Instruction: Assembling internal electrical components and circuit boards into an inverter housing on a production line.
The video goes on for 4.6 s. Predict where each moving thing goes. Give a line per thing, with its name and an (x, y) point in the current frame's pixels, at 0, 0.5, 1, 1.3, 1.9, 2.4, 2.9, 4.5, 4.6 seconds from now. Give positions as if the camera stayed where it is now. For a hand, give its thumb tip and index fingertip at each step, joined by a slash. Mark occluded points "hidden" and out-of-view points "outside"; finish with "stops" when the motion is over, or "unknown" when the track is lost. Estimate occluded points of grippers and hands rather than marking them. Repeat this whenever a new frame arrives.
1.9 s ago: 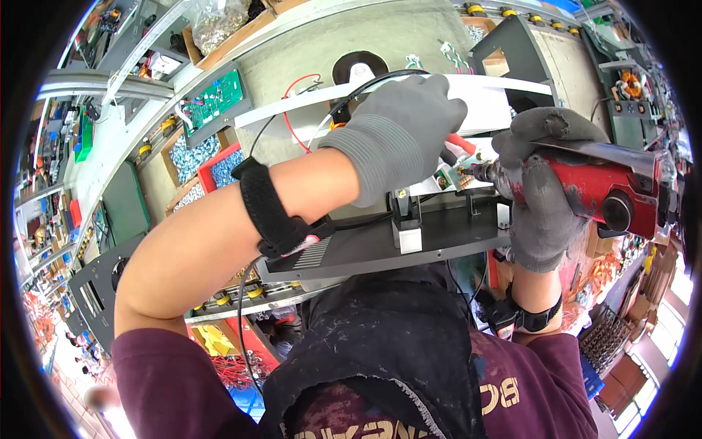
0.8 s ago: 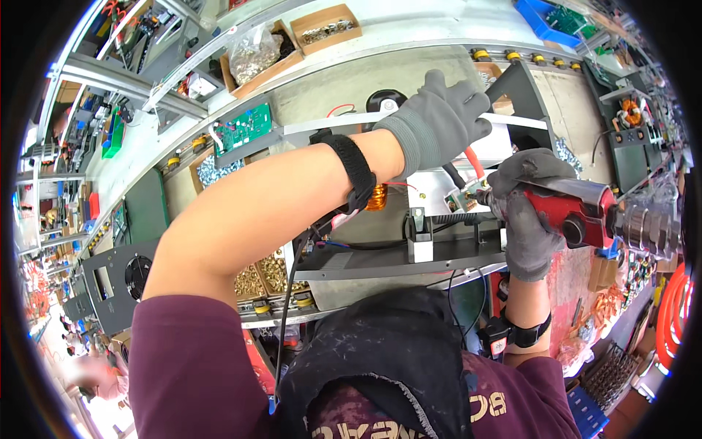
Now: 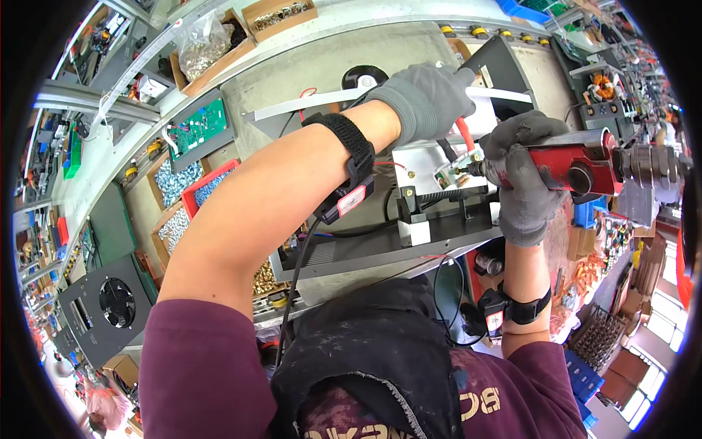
red pneumatic screwdriver: (568, 162) (569, 174) (585, 170) (575, 161) (565, 147) (569, 137) (576, 150) (590, 360) (578, 393)
white cable bundle with red and black ends: (461, 130) (457, 139) (448, 138) (451, 139) (450, 140) (458, 151) (418, 117) stops
left hand: (439, 112)/(456, 115) (425, 151)/(457, 127) (419, 153)/(452, 127) (421, 150)/(453, 125) (423, 148)/(448, 125) (434, 154)/(462, 138) (205, 115)/(199, 114) (354, 257)/(372, 248) (362, 256)/(382, 252)
right hand: (506, 149)/(519, 129) (512, 152)/(527, 136) (562, 156)/(565, 113) (540, 142)/(551, 114) (520, 128)/(531, 110) (515, 127)/(522, 105) (558, 137)/(548, 107) (593, 374)/(642, 340) (579, 401)/(622, 381)

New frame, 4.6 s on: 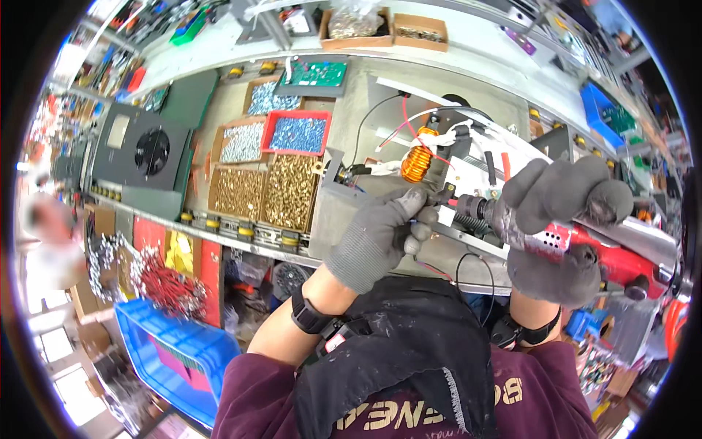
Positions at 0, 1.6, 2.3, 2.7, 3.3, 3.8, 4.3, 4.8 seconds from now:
red pneumatic screwdriver: (570, 241) (556, 179) (643, 263) (627, 211) (605, 177) (599, 177) (598, 175) (628, 209)
left hand: (411, 186)/(422, 200) (187, 242)/(185, 250) (524, 188)/(507, 188) (518, 199)/(515, 174) (513, 198)/(512, 174) (512, 199)/(510, 176) (514, 199)/(508, 179) (541, 156)/(534, 169)
right hand: (573, 282)/(600, 202) (618, 162)/(599, 97) (655, 272)/(653, 248) (620, 200)/(621, 184) (581, 165)/(585, 151) (567, 160)/(576, 146) (570, 159)/(575, 147) (632, 206)/(632, 182)

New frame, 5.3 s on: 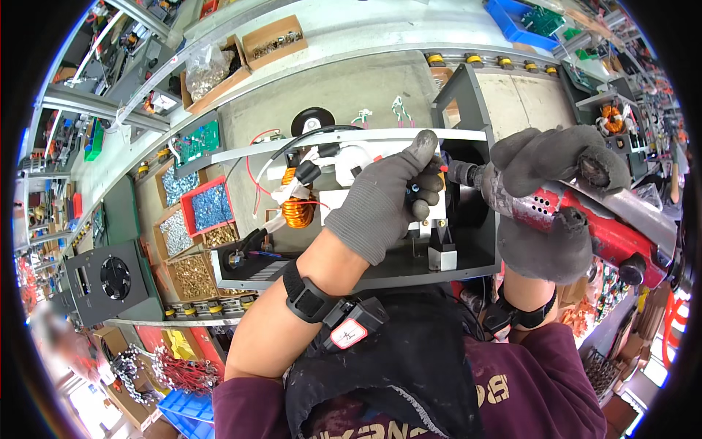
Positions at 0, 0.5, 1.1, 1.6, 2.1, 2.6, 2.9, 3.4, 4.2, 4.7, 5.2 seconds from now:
red pneumatic screwdriver: (565, 206) (553, 195) (529, 189) (517, 190) (508, 181) (548, 215) (533, 216) (517, 133) (550, 178) (547, 220) (529, 219)
left hand: (424, 138)/(436, 166) (422, 134)/(436, 162) (394, 140)/(403, 178) (383, 175)/(397, 168) (386, 191)/(395, 193) (408, 156)/(414, 188) (405, 154)/(418, 182) (400, 189)/(419, 185) (388, 176)/(401, 188) (404, 166)/(430, 187) (410, 158)/(432, 193)
right hand: (582, 245)/(572, 168) (557, 243)/(565, 147) (485, 189)/(493, 146) (452, 181)/(466, 154) (454, 177)/(464, 147) (545, 222)/(546, 155) (535, 253)/(534, 169) (457, 133)/(464, 98) (548, 154)/(532, 115) (551, 236)/(557, 161) (533, 261)/(555, 191)

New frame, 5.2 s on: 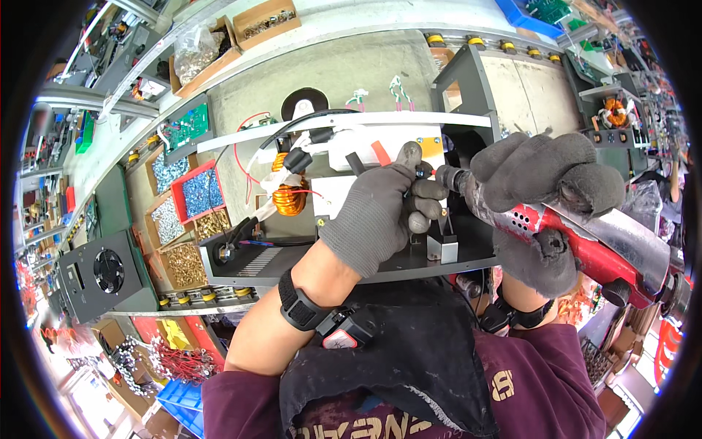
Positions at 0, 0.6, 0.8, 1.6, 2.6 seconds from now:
red pneumatic screwdriver: (551, 227) (550, 219) (551, 236) (540, 167) (538, 134)
left hand: (409, 143)/(432, 180) (411, 142)/(424, 183) (419, 145)/(429, 174) (390, 153)/(399, 190) (390, 159)/(399, 190)
right hand: (550, 273)/(583, 198) (549, 246)/(582, 161) (537, 276)/(569, 208) (480, 162)/(499, 144) (499, 118)/(505, 93)

